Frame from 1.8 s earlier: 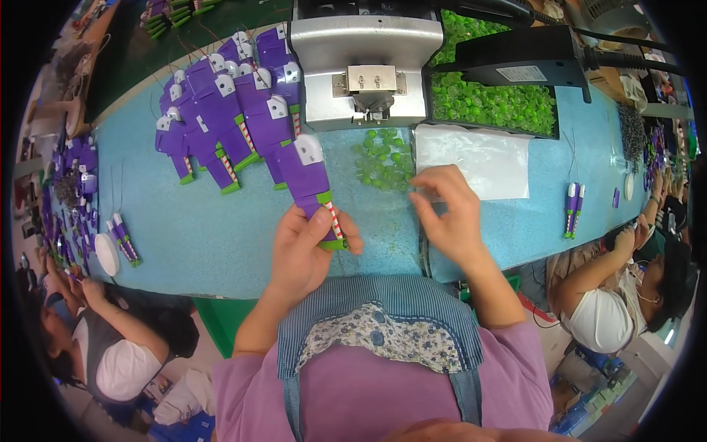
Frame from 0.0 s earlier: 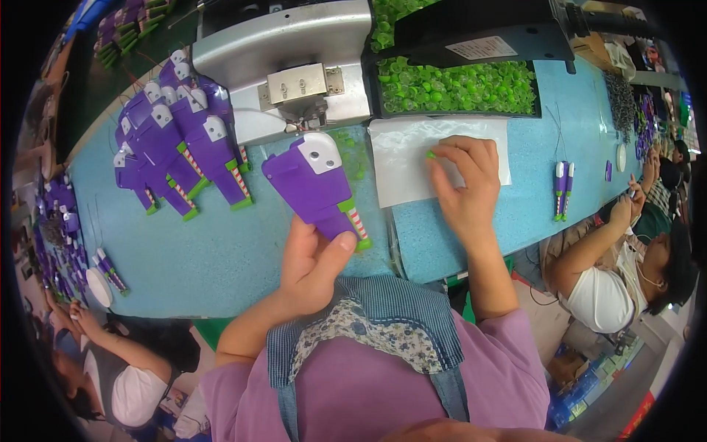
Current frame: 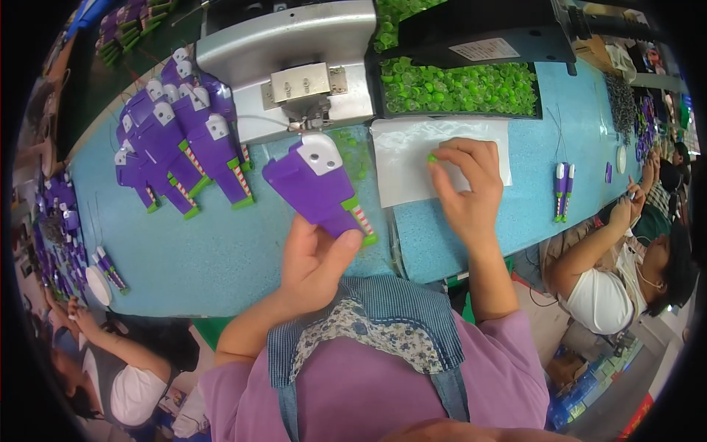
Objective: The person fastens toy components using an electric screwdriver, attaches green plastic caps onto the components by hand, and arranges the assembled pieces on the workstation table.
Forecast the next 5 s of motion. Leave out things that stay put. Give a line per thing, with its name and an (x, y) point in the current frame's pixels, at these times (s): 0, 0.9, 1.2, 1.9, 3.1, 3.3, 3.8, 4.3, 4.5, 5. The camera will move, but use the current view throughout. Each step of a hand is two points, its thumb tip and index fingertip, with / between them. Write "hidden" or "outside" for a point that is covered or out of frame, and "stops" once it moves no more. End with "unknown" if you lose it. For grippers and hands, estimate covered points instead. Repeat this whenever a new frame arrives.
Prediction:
purple toy wing: (318, 190) (308, 210) (175, 225) (267, 209) (268, 234) (264, 246) (185, 232) (184, 155) (147, 199) (265, 203)
purple toy wing: (219, 158) (219, 158) (219, 158) (310, 197) (324, 208) (323, 220) (230, 238) (196, 157) (165, 193) (279, 211)
purple toy wing: (172, 144) (172, 144) (172, 144) (172, 144) (172, 144) (172, 144) (172, 144) (172, 144) (196, 161) (315, 216)
green plastic cap: (433, 159) (372, 237) hidden hidden hidden hidden hidden hidden hidden hidden
green plastic cap: hidden hidden hidden (373, 226) (419, 205) (398, 228) (305, 232) hidden hidden hidden
green plastic cap: hidden hidden hidden hidden hidden hidden hidden hidden (387, 206) (369, 244)
left hand: (351, 235)/(345, 200) (345, 246)/(340, 219) (234, 209)/(220, 214) (341, 236)/(334, 212) (363, 234)/(362, 216) (366, 242)/(362, 222) (286, 243)/(288, 218) (232, 162)/(200, 171) (238, 188)/(216, 173) (353, 240)/(354, 217)
right hand: (435, 168)/(441, 157) (380, 235)/(384, 223) (377, 176)/(375, 169) (373, 235)/(368, 210) (416, 211)/(422, 195) (398, 237)/(400, 220) (368, 216)/(375, 204) (384, 204)/(380, 190) (387, 219)/(387, 200) (368, 258)/(374, 244)

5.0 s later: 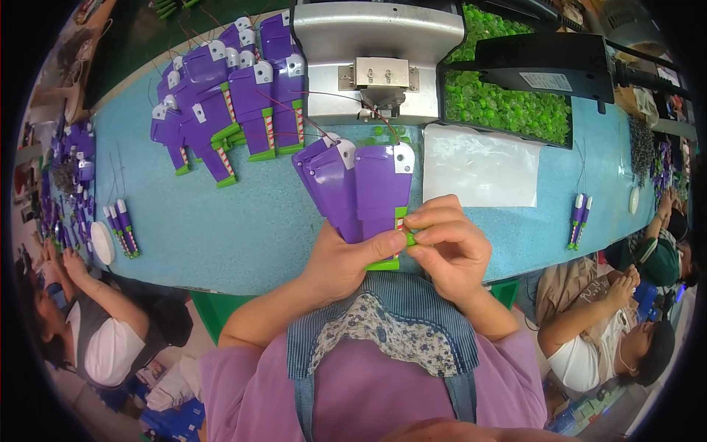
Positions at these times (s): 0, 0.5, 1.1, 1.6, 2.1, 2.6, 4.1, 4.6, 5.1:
purple toy wing: (313, 182) (332, 171) (283, 194) (271, 233) (192, 192) (214, 127) (260, 197) (260, 243) (261, 213)
purple toy wing: (335, 190) (363, 185) (326, 203) (318, 242) (214, 188) (229, 128) (289, 198) (297, 242) (282, 213)
purple toy wing: (382, 197) (416, 193) (391, 180) (389, 206) (250, 177) (242, 129) (335, 207) (342, 245) (311, 216)
purple toy wing: (256, 108) (256, 108) (256, 108) (256, 108) (256, 108) (256, 108) (382, 171) (382, 198) (332, 239)
green plastic cap: (411, 238) (434, 232) (472, 177) (437, 233) (313, 207) hidden hidden hidden hidden
green plastic cap: hidden hidden hidden hidden hidden hidden (469, 176) (429, 233) (389, 258)
left hand: (396, 232)/(398, 211) (414, 235)/(412, 213) (393, 234)/(395, 207) (412, 238)/(416, 222) (294, 200)/(295, 180) (267, 142)/(237, 139) (388, 225)/(380, 199) (397, 237)/(393, 214) (371, 264)/(361, 237)
right hand: (407, 251)/(417, 237) (436, 233)/(445, 219) (469, 186)/(477, 176) (432, 241)/(440, 228) (413, 188)/(413, 178) (415, 184)/(413, 175) (467, 186)/(475, 175) (425, 242)/(431, 227) (390, 263)/(395, 246)

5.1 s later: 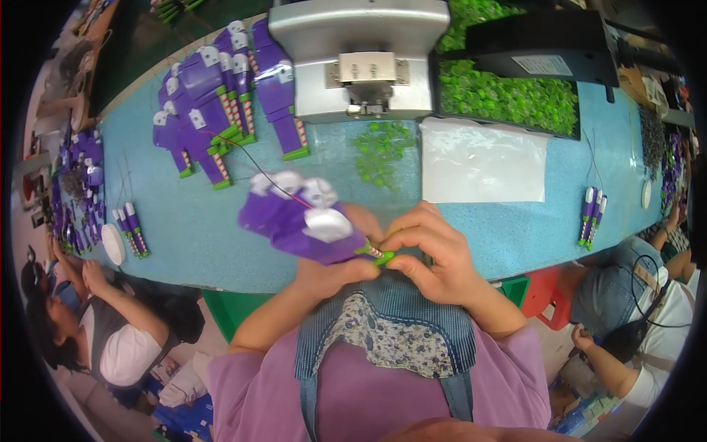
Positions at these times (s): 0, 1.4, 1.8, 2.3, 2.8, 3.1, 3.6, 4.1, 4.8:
purple toy wing: (260, 212) (260, 186) (276, 182) (270, 170) (251, 211) (248, 228) (250, 189) hidden hidden
purple toy wing: (278, 212) (280, 187) (297, 188) (287, 178) (281, 207) (279, 222) (270, 193) hidden hidden
purple toy wing: (304, 215) (299, 193) (319, 196) (304, 186) (309, 210) (308, 223) (290, 196) hidden hidden
purple toy wing: (329, 238) (322, 202) (343, 208) (330, 196) (335, 218) (334, 231) (310, 203) hidden hidden
purple toy wing: (210, 94) (383, 178) (406, 177) (407, 184) (392, 167) (389, 171) (350, 203) (106, 63) (130, 23)
green plastic cap: hidden (406, 235) (418, 232) (475, 163) (446, 233) (427, 237) (392, 248) hidden hidden
left hand: (370, 262)/(360, 235) (390, 236)/(376, 194) (403, 236)/(395, 205) (374, 237)/(373, 187) (391, 220)/(382, 212) (390, 224)/(384, 226) (355, 244)/(349, 202) (130, 77)/(137, 70) (144, 26)/(126, 30)
right hand: (390, 262)/(395, 245) (401, 243)/(403, 220) (416, 242)/(423, 222) (479, 170)/(485, 161) (439, 244)/(441, 222) (416, 249)/(425, 229) (392, 251)/(392, 236) (415, 171)/(411, 161) (417, 176)/(416, 167)

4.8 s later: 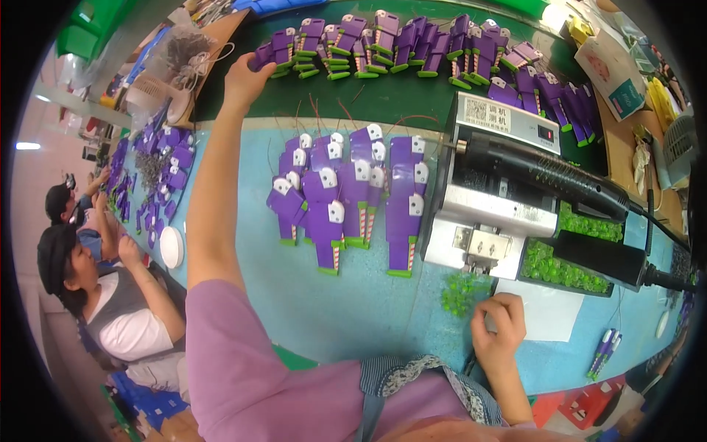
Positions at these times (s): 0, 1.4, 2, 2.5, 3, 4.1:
purple toy wing: (404, 234) (404, 234) (404, 234) (404, 234) (404, 234) (469, 316)
purple toy wing: (326, 234) (469, 312) (454, 328) (439, 320) (385, 233) (421, 313)
green plastic cap: hidden (528, 312) (498, 353) (460, 350) hidden hidden
left hand: (276, 69)/(255, 60) (460, 332)/(470, 319) (465, 351)/(470, 331) (445, 348)/(450, 329) (405, 260)/(381, 250) (452, 337)/(456, 316)
right hand: (481, 310)/(484, 306) (521, 319)/(531, 313) (492, 356)/(500, 348) (462, 353)/(469, 348) (467, 317)/(469, 313) (522, 322)/(530, 318)

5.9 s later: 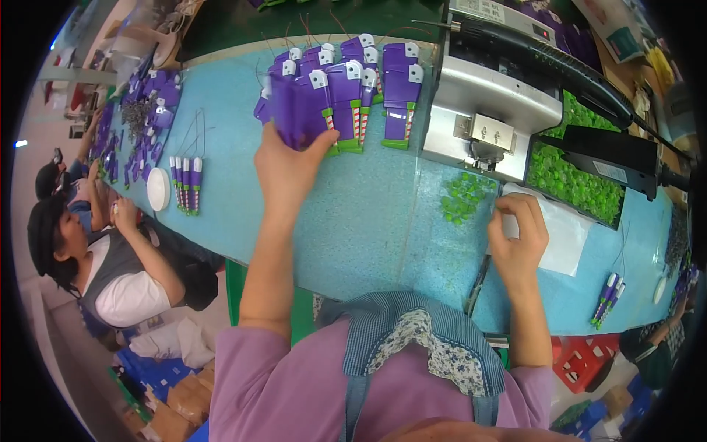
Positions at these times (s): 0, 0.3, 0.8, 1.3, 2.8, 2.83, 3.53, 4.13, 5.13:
purple toy wing: (296, 113) (302, 135) (437, 215) (455, 213) (276, 109) (278, 108) (401, 199) (419, 197) (409, 238)
purple toy wing: (281, 110) (272, 131) (403, 196) (404, 193) (263, 106) (265, 105) (372, 184) (375, 181) (359, 229)
purple toy wing: (317, 105) (335, 129) (467, 231) (484, 228) (287, 110) (290, 109) (417, 211) (422, 217) (423, 254)
purple toy wing: hidden hidden (312, 123) (312, 123) (312, 123) (312, 123) (463, 208) (478, 226) (476, 229)
green plastic cap: hidden (499, 238) (475, 268) (533, 227) hidden hidden hidden hidden hidden
green plastic cap: hidden hidden hidden hidden hidden hidden (476, 266) (533, 233) (486, 272)
left hand: (321, 131)/(300, 138) (353, 159)/(343, 141) (467, 263)/(467, 247) (458, 249)/(466, 231) (305, 126)/(288, 136) (307, 125)/(288, 135) (459, 259)/(458, 230) (449, 257)/(448, 220) (469, 266)/(473, 247)
right hand: (500, 212)/(502, 206) (499, 245)/(500, 229) (471, 274)/(484, 261) (533, 237)/(541, 230) (476, 219)/(476, 210) (478, 219)/(478, 210) (470, 270)/(482, 253) (532, 241)/(541, 233) (477, 280)/(488, 269)

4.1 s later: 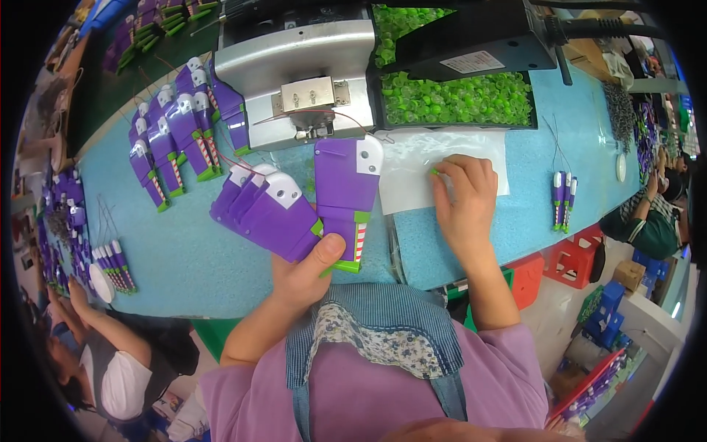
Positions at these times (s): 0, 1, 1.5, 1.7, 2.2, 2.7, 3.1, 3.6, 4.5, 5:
purple toy wing: (245, 206) (259, 248) (135, 224) (119, 199) (147, 230) (248, 205) (246, 195) (228, 212) (239, 288) (207, 225)
purple toy wing: (228, 201) (233, 253) (123, 231) (111, 202) (131, 229) (232, 204) (232, 193) (214, 213) (211, 297) (191, 226)
purple toy wing: (278, 217) (295, 253) (145, 216) (128, 194) (160, 231) (266, 208) (262, 201) (246, 216) (270, 283) (223, 230)
purple toy wing: (347, 197) (342, 202) (154, 205) (134, 188) (172, 233) (289, 215) (286, 208) (274, 222) (293, 283) (243, 236)
purple toy wing: (147, 175) (147, 175) (147, 175) (147, 175) (209, 192) (337, 190) (352, 195) (340, 188) (338, 191) (288, 208)
green plastic cap: (434, 171) (385, 238) hidden hidden hidden hidden hidden hidden hidden hidden
green plastic cap: hidden hidden hidden hidden (376, 211) (368, 242) (437, 174) (424, 187) (379, 243) (340, 254)
left hand: (333, 241)/(323, 202) (360, 241)/(356, 220) (191, 215)/(188, 199) (156, 194)/(146, 199) (228, 233)/(215, 199) (354, 242)/(345, 212) (337, 240)/(329, 200) (333, 242)/(320, 204) (354, 238)/(351, 216) (309, 258)/(292, 223)
right hand: (438, 180)/(442, 169) (379, 250)/(385, 234) (368, 171)/(370, 161) (372, 165)/(370, 161) (378, 222)/(374, 198) (368, 247)/(373, 226) (433, 186)/(441, 174) (420, 198)/(426, 184) (377, 254)/(379, 242) (339, 262)/(337, 245)

